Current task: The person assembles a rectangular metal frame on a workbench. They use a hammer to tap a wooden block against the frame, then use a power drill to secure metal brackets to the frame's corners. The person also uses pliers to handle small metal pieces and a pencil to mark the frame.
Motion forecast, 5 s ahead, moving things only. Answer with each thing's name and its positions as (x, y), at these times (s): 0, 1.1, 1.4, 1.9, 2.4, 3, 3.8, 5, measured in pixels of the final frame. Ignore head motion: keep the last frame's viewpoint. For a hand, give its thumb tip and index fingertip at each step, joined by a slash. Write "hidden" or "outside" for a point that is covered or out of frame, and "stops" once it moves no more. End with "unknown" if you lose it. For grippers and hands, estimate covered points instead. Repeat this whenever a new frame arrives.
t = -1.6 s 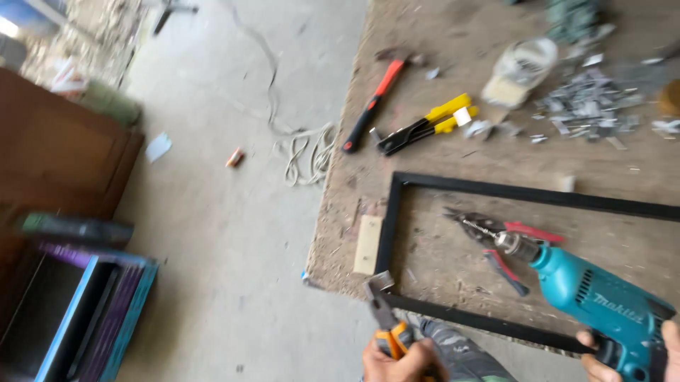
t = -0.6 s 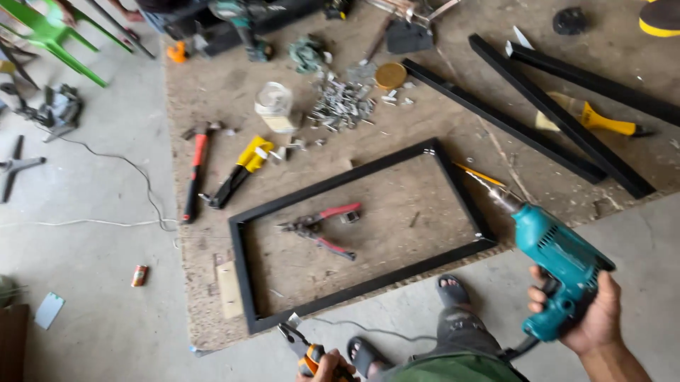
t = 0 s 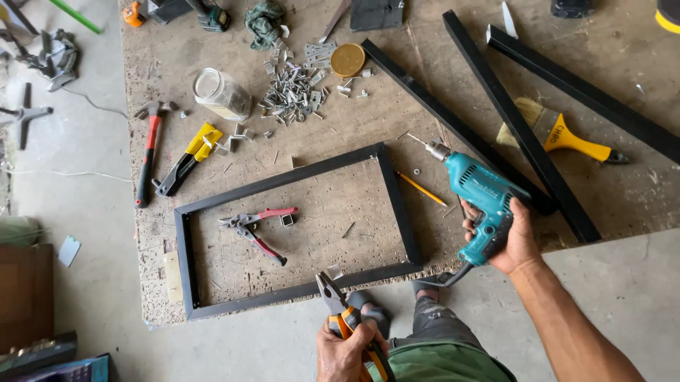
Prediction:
teal Makita power drill: (483, 198) (469, 188) (464, 181) stops
orange and black pliers: (344, 318) (379, 249) (415, 238) (408, 233) (330, 164) (326, 117) (329, 122) (329, 122)
small silver angle bracket with drilled holes: (335, 273) (372, 199) (412, 188) (408, 170) (413, 161) (419, 152) (388, 146) (376, 141)
left hand: (373, 321)/(366, 324) (398, 244)/(390, 256) (424, 233)/(439, 231) (410, 224)/(418, 235) (325, 141)/(326, 154) (322, 114)/(310, 120) (378, 151)/(374, 142) (376, 151)/(373, 142)
right hand: (515, 200)/(466, 200) (486, 205)/(498, 237) (439, 206)/(429, 179) (417, 163)/(408, 157) (434, 157)/(422, 152) (421, 154)/(415, 143) (386, 149)/(384, 138) (382, 140)/(375, 132)

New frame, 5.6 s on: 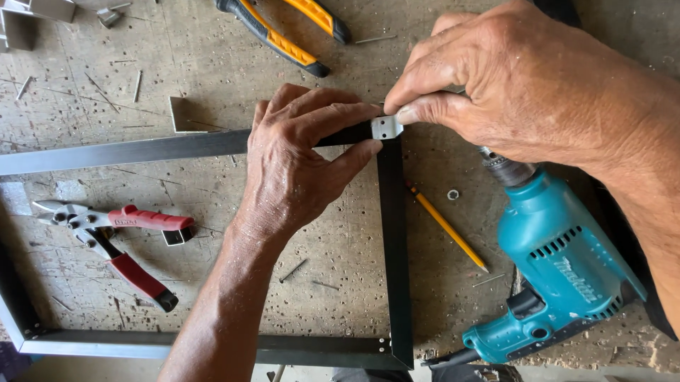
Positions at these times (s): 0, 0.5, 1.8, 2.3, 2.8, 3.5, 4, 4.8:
small silver angle bracket with drilled holes: (387, 127) (386, 127) (378, 119) (481, 105) (557, 95) (541, 97) (539, 105) (541, 110)
short black square tube offcut: (175, 237) (175, 237) (175, 237) (175, 237) (187, 261) (374, 113) (390, 112) (386, 112)
left hand: (379, 143)/(378, 115) (380, 140)/(377, 118) (382, 133)/(368, 106) (56, 178)/(48, 169) (201, 266)/(176, 260) (382, 125)/(370, 98) (397, 119)/(386, 98) (387, 118)/(382, 96)
right hand: (400, 113)/(390, 109) (391, 118)/(383, 118) (383, 136)/(372, 96) unknown

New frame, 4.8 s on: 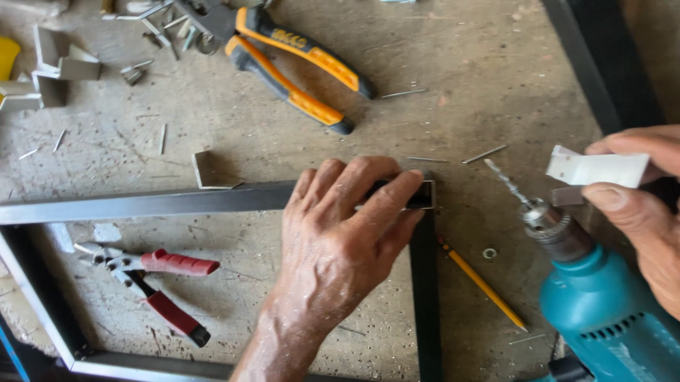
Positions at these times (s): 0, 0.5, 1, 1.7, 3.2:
small silver angle bracket with drilled holes: (597, 168) (616, 165) (597, 170) (423, 271) (472, 295)
short black square tube offcut: (422, 194) (415, 195) (425, 190) (430, 189) (429, 179)
left hand: (423, 199)/(418, 180) (414, 199)/(410, 177) (426, 199)/(418, 172) (429, 199)/(420, 172) (431, 198)/(422, 153)
right hand: (599, 182)/(602, 151) (613, 183)/(625, 142) (601, 185)/(614, 146) (437, 282)/(423, 259) (420, 306)/(469, 281)

